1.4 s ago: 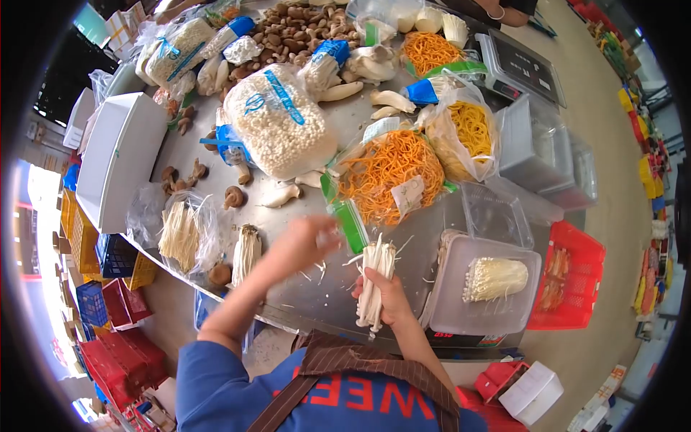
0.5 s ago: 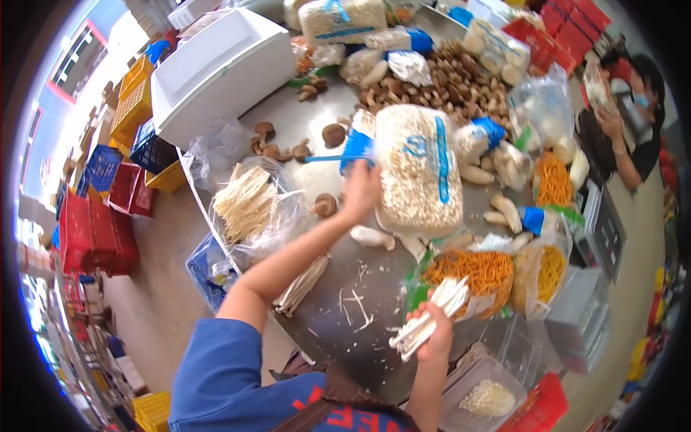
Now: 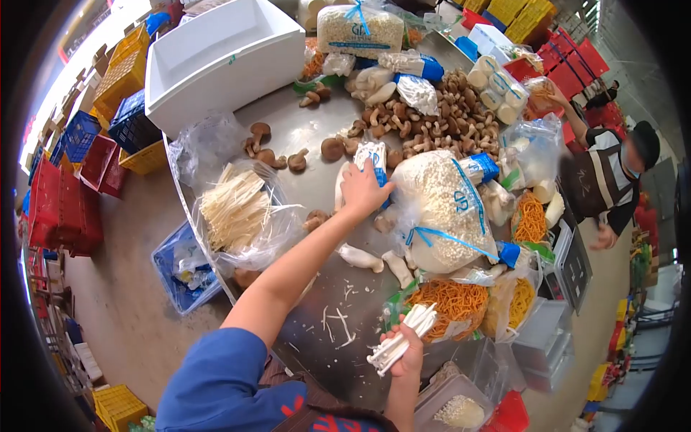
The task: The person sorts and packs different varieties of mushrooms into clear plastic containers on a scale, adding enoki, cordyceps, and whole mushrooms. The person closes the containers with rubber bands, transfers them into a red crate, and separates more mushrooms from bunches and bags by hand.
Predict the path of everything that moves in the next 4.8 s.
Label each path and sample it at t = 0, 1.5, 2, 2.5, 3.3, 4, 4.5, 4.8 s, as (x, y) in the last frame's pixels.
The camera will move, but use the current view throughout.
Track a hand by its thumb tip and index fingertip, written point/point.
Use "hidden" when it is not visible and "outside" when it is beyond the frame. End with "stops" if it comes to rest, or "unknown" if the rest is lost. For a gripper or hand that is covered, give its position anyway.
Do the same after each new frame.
bunch of long white mushrooms: (403, 338) (436, 384) (425, 361) (403, 339) (408, 343) (411, 339) (410, 340) (404, 331)
large clear bag of enoki with blue tie: (443, 212) (369, 110) (313, 93) (309, 88) stops
handful of shiitake mushrooms: (285, 161) (285, 161) (285, 161) (302, 163) (347, 140) (401, 130) hidden hidden
left hand: (385, 184)/(366, 164) (387, 23)/(386, 31) (294, 59)/(281, 53) (303, 177)/(309, 154) (347, 154)/(357, 138) (398, 112)/(398, 116) (310, 148)/(310, 139) (262, 142)/(271, 121)
right hand: (404, 326)/(402, 317) (441, 373)/(438, 365) (429, 349)/(425, 342) (403, 327)/(400, 319) (409, 333)/(406, 325) (414, 329)/(409, 321) (410, 328)/(405, 321) (404, 320)/(400, 312)

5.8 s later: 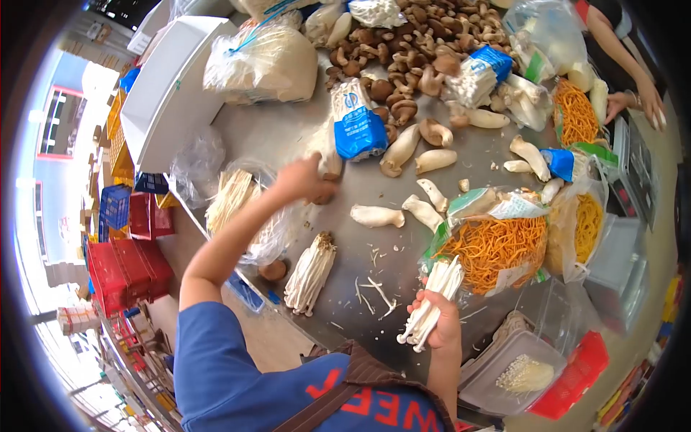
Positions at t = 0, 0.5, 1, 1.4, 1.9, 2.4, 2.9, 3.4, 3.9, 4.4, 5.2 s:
bunch of long white mushrooms: (432, 303) (433, 304) (430, 301) (425, 320) (417, 369) (518, 396) (514, 406) stops
blue and clear mushroom packet: (356, 121) (362, 128) (270, 134) (287, 148) stops
king oyster mushroom: (401, 149) (401, 149) (401, 149) (399, 145) (391, 254) (501, 361) (526, 394) stops
brown shiitake mushroom: (323, 192) (499, 158) (499, 158) (499, 158) (499, 158) (499, 158) (499, 158) (499, 158) (499, 158) (499, 158) hidden
left hand: (335, 191)/(314, 167) (385, 112)/(342, 82) (339, 134)/(332, 109) (401, 161)/(395, 139) (376, 254)/(413, 251) (505, 383)/(523, 350) (515, 406)/(535, 405) (514, 412)/(532, 409) (425, 232)/(424, 223) (419, 166)/(416, 162) (364, 142)/(375, 129)
right hand: (430, 292)/(427, 279) (431, 295)/(429, 281) (427, 291)/(423, 279) (425, 316)/(418, 303) (423, 372)/(413, 349) (529, 410)/(514, 395) (505, 415)/(532, 403) (498, 417)/(534, 396) (506, 415)/(515, 411) (467, 357)/(476, 336) (485, 392)/(493, 372)

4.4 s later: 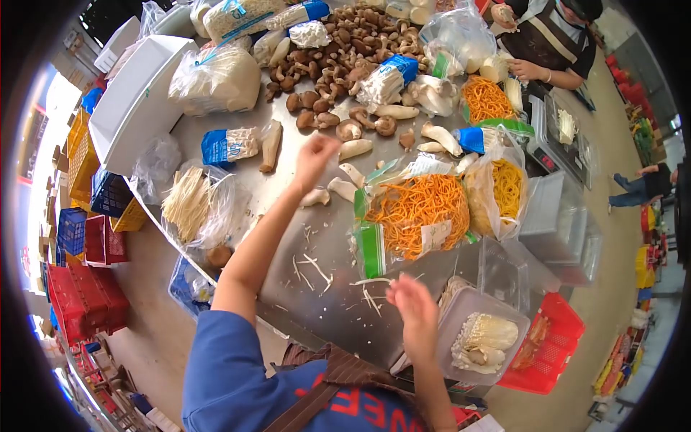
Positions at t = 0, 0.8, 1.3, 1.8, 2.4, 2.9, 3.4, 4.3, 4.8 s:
brown shiitake mushroom: hidden (440, 326) (514, 385) (521, 381) (510, 360) (490, 324) stops
brown shiitake mushroom: hidden (296, 128) (466, 300) (489, 341) (473, 354) (470, 365) stops
left hand: (337, 147)/(336, 146) (293, 130)/(302, 122) (476, 283)/(477, 290) (487, 353)/(498, 324) (472, 365)/(481, 343) (467, 371)/(470, 362) (486, 342)/(493, 327) (432, 202)/(439, 193) (434, 211)/(438, 208)
right hand: (401, 292)/(406, 274) (433, 329)/(436, 310) (530, 381)/(523, 382) (524, 387)/(532, 374) (510, 372)/(522, 355) (497, 335)/(500, 317) (511, 343)/(511, 338) (522, 378)/(519, 369) (518, 379)/(515, 372)

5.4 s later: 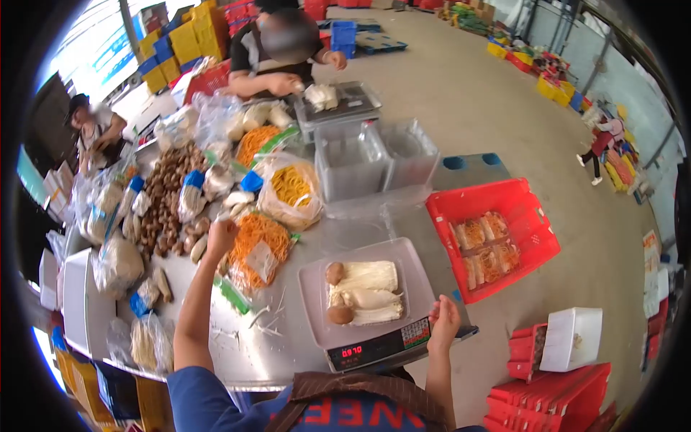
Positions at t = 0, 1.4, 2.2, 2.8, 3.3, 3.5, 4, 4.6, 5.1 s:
handful of orange cordyceps: (225, 255) (365, 293) (364, 286) (358, 284) (366, 282) stops
left hand: (237, 228)/(232, 230) (356, 285)/(366, 277) (304, 247)/(306, 241) (351, 313)/(346, 308) (337, 272)/(343, 262) (350, 259)/(355, 250) (377, 253)/(378, 249) (218, 224)/(215, 217) (309, 270)/(309, 264)
right hand: (445, 300)/(441, 297) (378, 292)/(377, 280) (434, 295)/(434, 286) (377, 299)/(383, 282) (388, 298)/(395, 283) (410, 294)/(415, 286) (431, 296)/(433, 291) (453, 300)/(453, 294) (435, 268)/(434, 261)

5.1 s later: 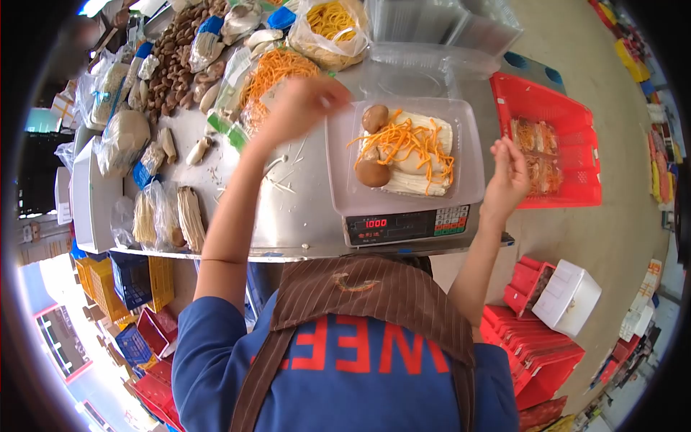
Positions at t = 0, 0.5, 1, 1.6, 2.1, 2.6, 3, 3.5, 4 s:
king oyster mushroom: (410, 163) (410, 163) (410, 163) (410, 163) (410, 163) (410, 163) (410, 163) (407, 156) (412, 147)
left hand: (344, 106)/(345, 99) (399, 117)/(405, 104) (325, 39)/(330, 30) (132, 308)/(131, 311) (347, 168)/(346, 153) (416, 153)/(424, 142) (409, 173)/(415, 165) (419, 194)/(415, 183) (419, 192)/(418, 177)
right hand: (505, 148)/(504, 140) (517, 189)/(515, 183) (513, 180)/(511, 174) (514, 130)/(513, 123) (489, 160)/(489, 153) (506, 179)/(505, 173) (496, 181)/(495, 176) (457, 183)/(460, 176) (442, 190)/(450, 177)

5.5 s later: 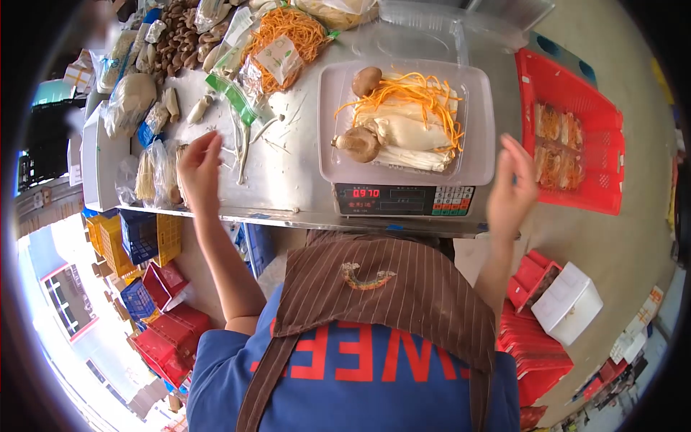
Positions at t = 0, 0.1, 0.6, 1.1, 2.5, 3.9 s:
handful of orange cordyceps: (412, 95) (412, 95) (412, 95) (412, 95) (412, 95) (404, 110)
left hand: (220, 139)/(217, 133) (259, 117)/(256, 112) (230, 55)/(229, 56) (282, 23)/(282, 23) (297, 60)/(306, 48) (335, 133)/(337, 130)
right hand: (506, 152)/(507, 139) (450, 128)/(460, 104) (407, 161)/(412, 140) (506, 117)/(505, 110) (543, 179)/(540, 174) (472, 149)/(469, 136)

